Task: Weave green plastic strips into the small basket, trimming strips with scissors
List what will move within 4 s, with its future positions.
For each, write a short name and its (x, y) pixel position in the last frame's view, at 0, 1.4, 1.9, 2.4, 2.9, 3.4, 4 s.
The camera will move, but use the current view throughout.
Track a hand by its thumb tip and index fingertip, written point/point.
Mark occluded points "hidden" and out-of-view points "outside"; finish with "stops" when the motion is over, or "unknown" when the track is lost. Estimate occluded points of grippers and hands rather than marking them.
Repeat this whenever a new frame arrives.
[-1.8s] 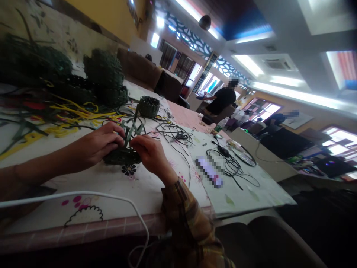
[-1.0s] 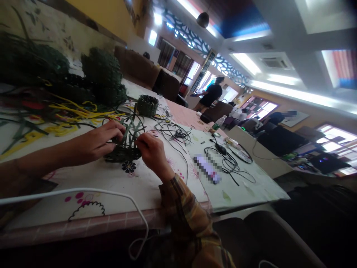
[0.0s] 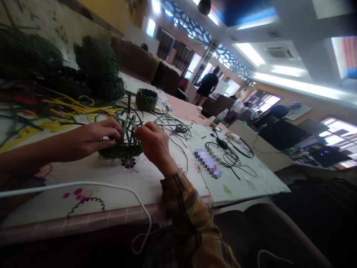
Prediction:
right hand: (138, 131)/(135, 135) (141, 136)/(133, 138) (139, 137)/(133, 139) (142, 138)/(133, 139) (138, 137)/(130, 137) (133, 140)/(124, 139) (125, 147)/(121, 146)

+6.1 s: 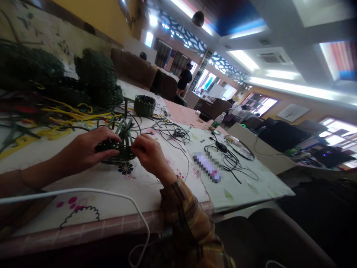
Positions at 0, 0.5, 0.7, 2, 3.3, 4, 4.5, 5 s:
left hand: (118, 150)/(118, 142) (116, 147)/(115, 142) (117, 149)/(116, 140) (111, 143)/(116, 143) (115, 146)/(118, 145) (118, 148)/(115, 146) (118, 146)/(114, 145) (118, 145)/(116, 146)
right hand: (132, 147)/(134, 152) (130, 148)/(132, 150) (129, 146)/(130, 145) (129, 146)/(131, 151) (129, 145)/(131, 152) (127, 148)/(131, 151) (128, 146)/(133, 150) (130, 145)/(132, 145)

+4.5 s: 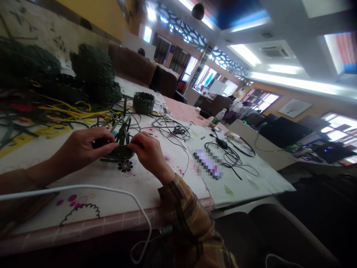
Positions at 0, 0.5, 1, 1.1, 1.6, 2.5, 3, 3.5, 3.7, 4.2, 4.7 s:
small unfinished green woven basket: (119, 151) (119, 150) (120, 149) (120, 149) (120, 151) (122, 157) (117, 151) (117, 145) (116, 147) (114, 143) (115, 139)
long green plastic strip: (181, 147) (181, 147) (181, 147) (179, 143) (177, 158) (170, 172) (169, 153) (163, 143) (163, 143) (144, 144) (162, 163)
left hand: (117, 144)/(113, 143) (117, 143)/(115, 144) (116, 144)/(117, 145) (117, 145)/(117, 146) (118, 146)/(119, 147) (122, 149)/(120, 149) (114, 140)/(116, 142) (115, 153)/(119, 139) (115, 153)/(118, 143) (104, 146)/(110, 134) (100, 144)/(104, 131)
right hand: (127, 144)/(132, 147) (129, 142)/(131, 143) (142, 154)/(143, 153) (147, 151)/(148, 136) (122, 138)/(119, 133) (131, 127)/(133, 139) (127, 139)/(125, 139) (118, 150)/(124, 141) (120, 148)/(124, 145) (142, 143)/(144, 142) (185, 137)/(184, 133)

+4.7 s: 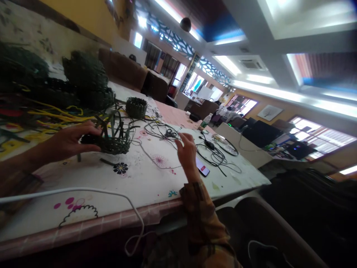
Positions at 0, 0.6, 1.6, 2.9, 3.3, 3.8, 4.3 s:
small unfinished green woven basket: (112, 142) (116, 140) (118, 145) (118, 150) (120, 152) stops
long green plastic strip: (156, 163) (175, 158) (175, 158) (180, 161) (179, 161) (142, 182) (139, 184)
left hand: (98, 147)/(101, 135) (103, 141)/(104, 127) (112, 145)/(112, 137) (118, 149)/(117, 145) (120, 151)/(120, 151) (122, 151)/(120, 155) (119, 150)/(118, 151)
right hand: (176, 140)/(175, 136) (128, 141)/(132, 142) (125, 147)/(129, 147) (120, 153)/(124, 152) (120, 149)/(127, 155) (122, 151)/(127, 155) (121, 151)/(124, 154)

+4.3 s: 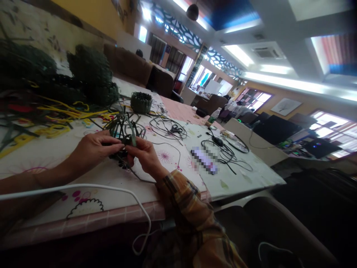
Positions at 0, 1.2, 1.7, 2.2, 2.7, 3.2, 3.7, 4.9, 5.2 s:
small unfinished green woven basket: (123, 147) (127, 144) (138, 149) (140, 151) (137, 151) (133, 153) (136, 154) (139, 152) (141, 153)
long green plastic strip: (143, 180) (148, 127) (143, 178) (154, 126) (115, 125) (108, 136) (112, 129) (114, 127) (152, 149)
left hand: (123, 145)/(122, 146) (134, 158)/(134, 162) (137, 158)/(137, 161) stops
right hand: (125, 146)/(128, 149) (129, 149)/(135, 159) (147, 141)/(147, 145) (154, 141)/(145, 145) (145, 151)/(145, 156) (133, 155)/(141, 159) (132, 153)/(136, 154) (142, 165)/(140, 154) (153, 165)/(144, 151)

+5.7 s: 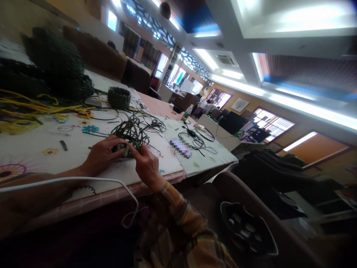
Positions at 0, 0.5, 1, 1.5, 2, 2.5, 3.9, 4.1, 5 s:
small unfinished green woven basket: (128, 144) (125, 142) (116, 138) (117, 138) (119, 140) (118, 139) (112, 138) (111, 136) (109, 137)
long green plastic strip: (151, 147) (149, 146) (135, 173) (133, 166) (133, 166) (134, 158) (162, 150) stops
left hand: (127, 147)/(127, 144) (122, 139)/(116, 143) (116, 130)/(111, 136) (117, 141)/(114, 129) (118, 144)/(113, 136) (116, 143)/(111, 134) (115, 142)/(109, 134) (112, 137)/(104, 124) (110, 134)/(107, 135)
right hand: (139, 155)/(129, 144) (138, 158)/(129, 151) (119, 153)/(127, 131) (122, 145)/(128, 132) (122, 146)/(129, 134) (131, 139)/(132, 142) (119, 143)/(119, 141) (116, 142)/(117, 139) (119, 137)/(120, 139)

